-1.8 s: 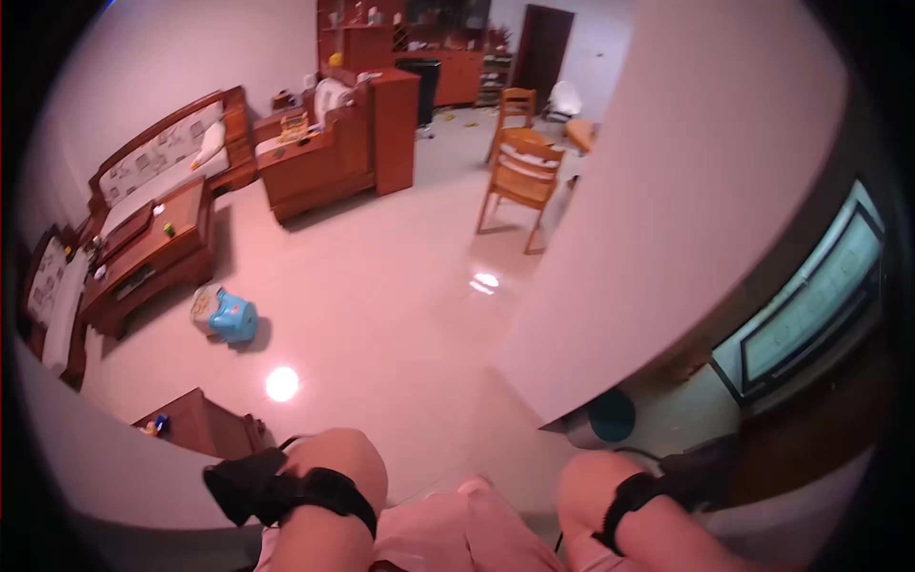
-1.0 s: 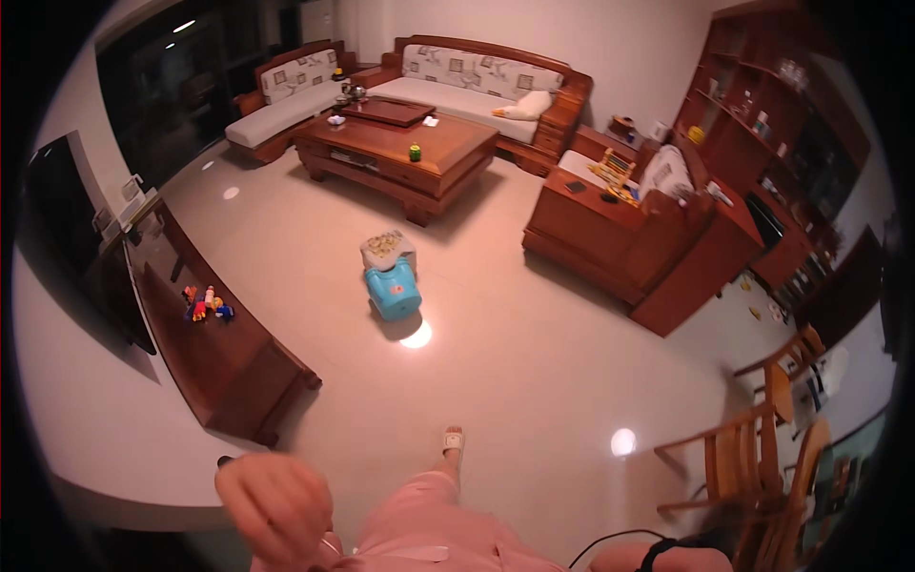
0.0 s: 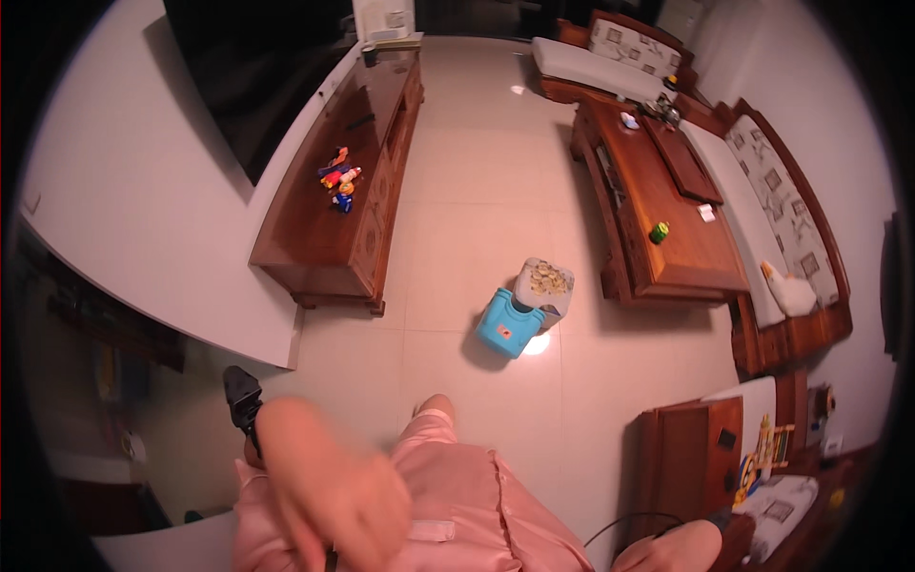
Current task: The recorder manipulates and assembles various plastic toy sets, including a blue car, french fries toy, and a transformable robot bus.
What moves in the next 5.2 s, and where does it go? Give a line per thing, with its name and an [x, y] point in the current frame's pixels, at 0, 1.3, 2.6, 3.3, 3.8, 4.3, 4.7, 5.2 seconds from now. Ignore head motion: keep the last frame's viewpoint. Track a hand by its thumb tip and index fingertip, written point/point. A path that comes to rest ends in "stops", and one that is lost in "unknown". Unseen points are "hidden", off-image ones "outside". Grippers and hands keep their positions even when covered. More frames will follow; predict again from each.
blue soda can transforming toy: [342, 202] [335, 150] [339, 65] [371, 55] [383, 47] [372, 47] stops
left hand: [335, 571]/[361, 570] [337, 164]/[335, 170] [343, 77]/[334, 81] [361, 70]/[362, 68] [383, 56]/[389, 51] [370, 57]/[370, 49] [361, 61]/[360, 64] [360, 57]/[361, 65]
right hand: outside [357, 161]/[356, 168] [349, 81]/[350, 86] [367, 71]/[368, 74] [398, 73]/[377, 70] [394, 70]/[367, 72] [389, 61]/[365, 76] [387, 56]/[365, 74]

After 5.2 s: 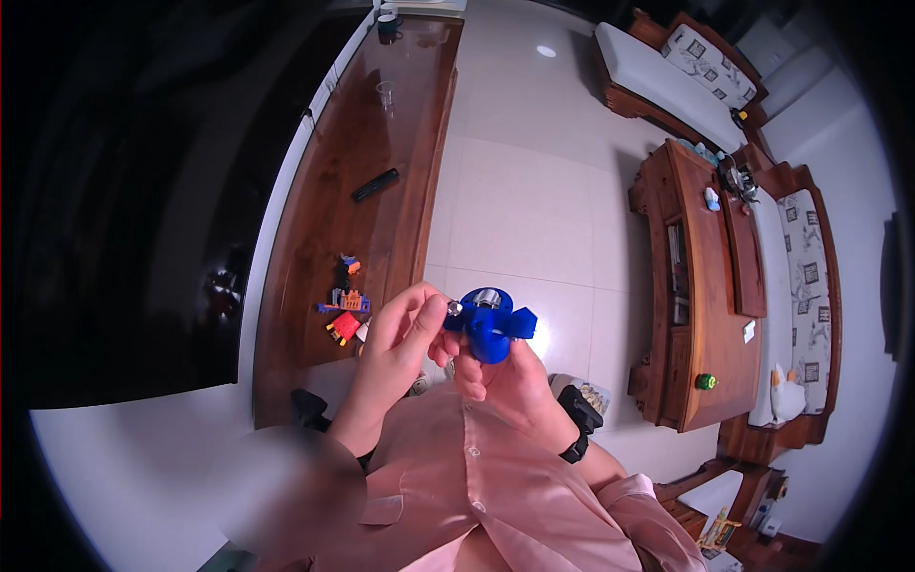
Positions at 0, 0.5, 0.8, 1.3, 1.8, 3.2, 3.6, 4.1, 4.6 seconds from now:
blue soda can transforming toy: [489, 325] [482, 330] [476, 332] [477, 326] [467, 319] [471, 306] [458, 318] [462, 319] [468, 312]
left hand: [450, 303]/[449, 319] [454, 335]/[452, 323] [493, 367]/[463, 308] [481, 360]/[453, 300] [469, 346]/[459, 304] [456, 326]/[443, 306] [442, 335]/[432, 319] [438, 339]/[430, 320] [454, 337]/[440, 326]
right hand: [529, 323]/[457, 340] [521, 328]/[457, 344] [511, 339]/[474, 323] [514, 338]/[479, 325] [498, 322]/[474, 324] [473, 330]/[486, 306] [466, 338]/[474, 320] [461, 344]/[473, 323] [466, 334]/[476, 307]

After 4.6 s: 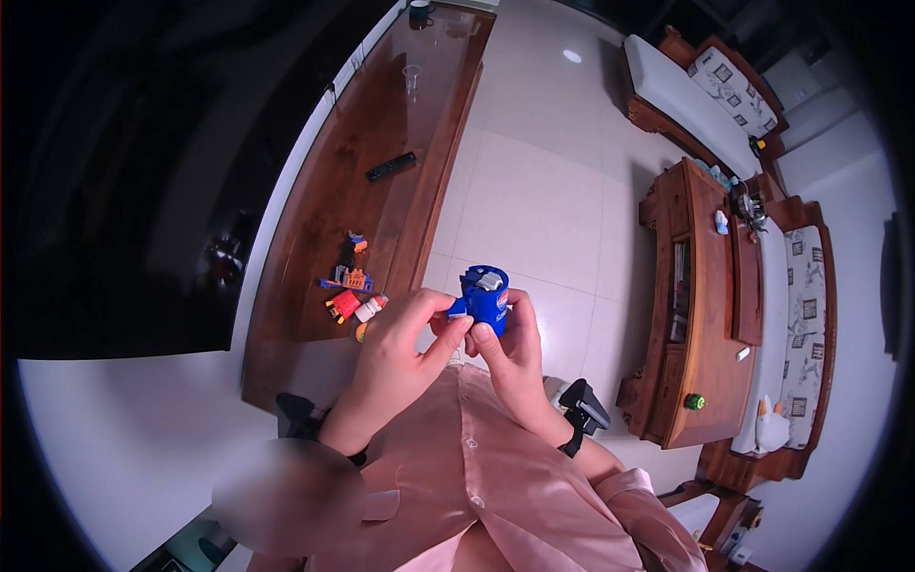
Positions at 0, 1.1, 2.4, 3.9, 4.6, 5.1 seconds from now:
blue soda can transforming toy: [483, 299] [462, 311] [355, 366] [242, 360] stops
round orange toy: [360, 332] [360, 332] [360, 332] [323, 343] [250, 346] [250, 346]
white bottle toy with red cap: [370, 307] [370, 307] [370, 307] [370, 307] [375, 309] [358, 327]
left hand: [464, 324]/[452, 310] [429, 320]/[418, 287] [363, 370]/[349, 352] [337, 357]/[318, 342] [307, 345]/[288, 328] [368, 340]/[366, 335]
right hand: [476, 322]/[488, 297] [457, 348]/[456, 305] [377, 385]/[370, 358] [362, 346]/[358, 349] [398, 313]/[392, 294] [372, 336]/[376, 322]

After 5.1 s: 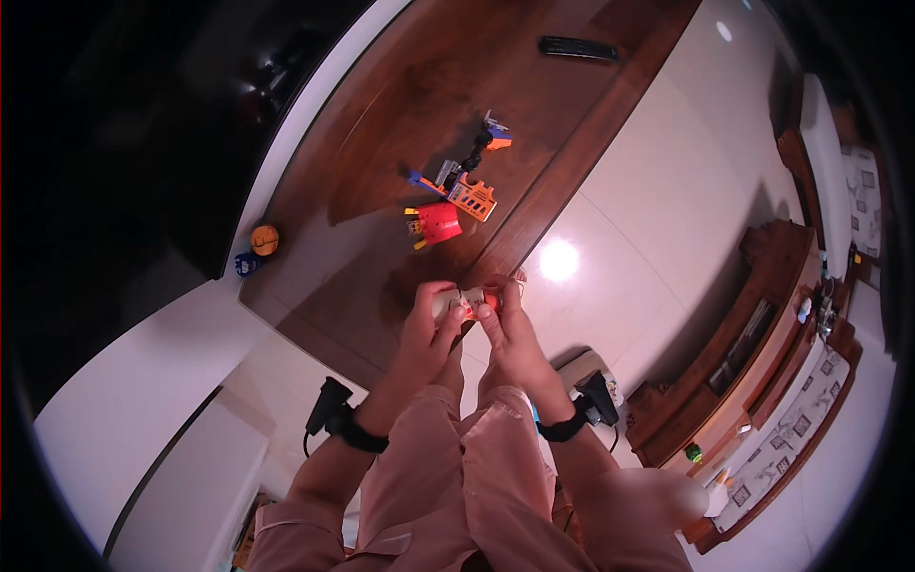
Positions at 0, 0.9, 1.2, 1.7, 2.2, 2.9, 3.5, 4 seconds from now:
white bottle toy with red cap: [463, 303] [261, 218] [267, 213] [247, 213] [247, 213] [247, 213] hidden hidden
red french fries box toy: [435, 223] [435, 223] [435, 223] [436, 227] [443, 342] [291, 505] outside outside
left hand: [464, 312]/[459, 294] [267, 219]/[239, 211] [275, 222]/[241, 217] [434, 251]/[430, 209] [439, 349]/[424, 319] [305, 510]/[277, 478] outside outside
right hand: [473, 309]/[484, 285] [497, 303]/[493, 285] [493, 287]/[497, 267] [474, 277]/[479, 248] [443, 352]/[442, 314] [311, 493]/[263, 463] outside/[328, 567] outside

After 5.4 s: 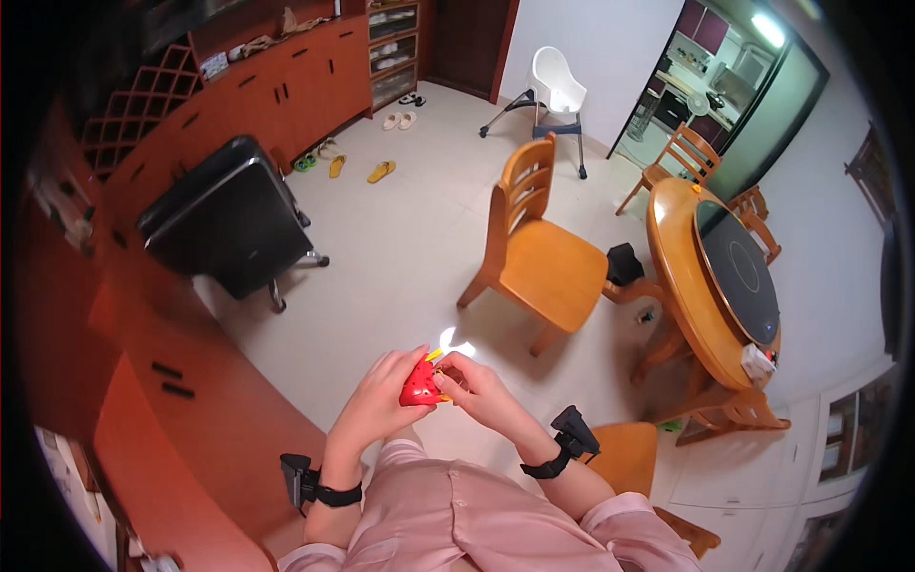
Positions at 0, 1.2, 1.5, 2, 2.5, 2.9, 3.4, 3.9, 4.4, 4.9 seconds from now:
red french fries box toy: [422, 382] [528, 89] [572, 91] [632, 110] [675, 135] [693, 144] [702, 142] stops
yellow toy fries piece: [696, 187] [696, 187] [696, 187] [696, 187] [693, 201] [697, 171] [710, 131] stops
left hand: [431, 406]/[426, 349] [522, 94]/[538, 91] [565, 92]/[582, 94] [627, 111]/[640, 113] [671, 134]/[680, 140] [689, 141]/[699, 149] [698, 139]/[707, 147] stops
right hand: [436, 377]/[440, 375] [512, 145]/[512, 147] [559, 124]/[560, 126] [650, 158]/[655, 162] [688, 206]/[700, 214] [689, 174]/[695, 182] [700, 135]/[708, 142] [701, 136]/[715, 145] [700, 135]/[713, 142] [698, 134]/[711, 138]

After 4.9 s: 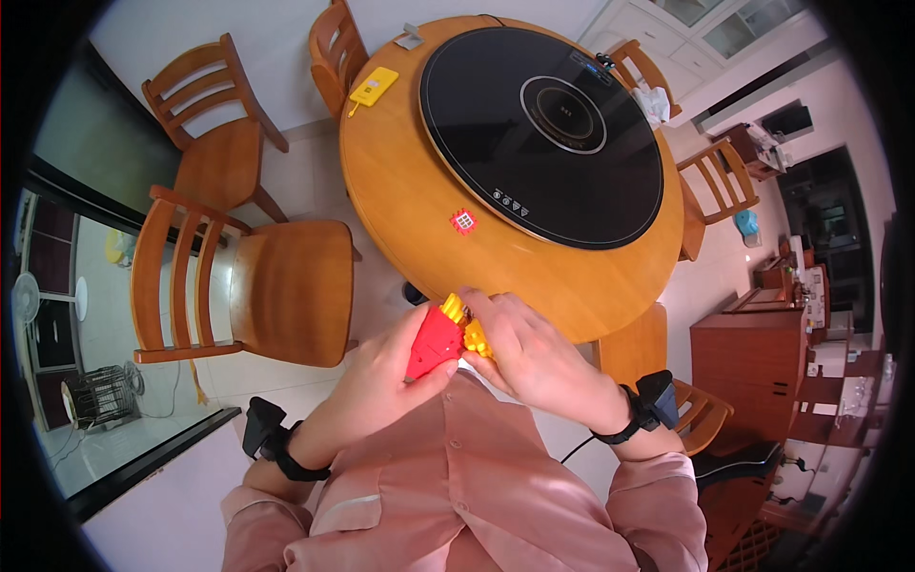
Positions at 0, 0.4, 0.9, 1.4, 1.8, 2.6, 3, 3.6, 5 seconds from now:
red french fries box toy: [436, 340] [423, 338] [445, 348] [438, 364] [381, 314] [344, 320] [545, 351] [664, 520] [488, 491]
yellow toy fries piece: [476, 337] [474, 337] [496, 343] [473, 343] [383, 273] [347, 287] [578, 340] [693, 525] [476, 490]
small red toy piece with white grid: [463, 222] [463, 222] [463, 222] [463, 222] [463, 222] [457, 297] [567, 419] [658, 533] [592, 437]
left hand: [451, 364]/[433, 303] [447, 358]/[421, 292] [463, 355]/[461, 291] [472, 384]/[458, 286] [393, 308]/[387, 266] [322, 296]/[345, 280] [562, 375]/[556, 319] [688, 515]/[685, 509] [483, 483]/[470, 465]
right hand: [469, 357]/[470, 294] [474, 354]/[483, 320] [486, 351]/[494, 330] [484, 357]/[471, 317] [516, 232]/[513, 217] [471, 285]/[456, 284] [579, 407]/[559, 386] [659, 519]/[659, 510] [594, 414]/[586, 412]

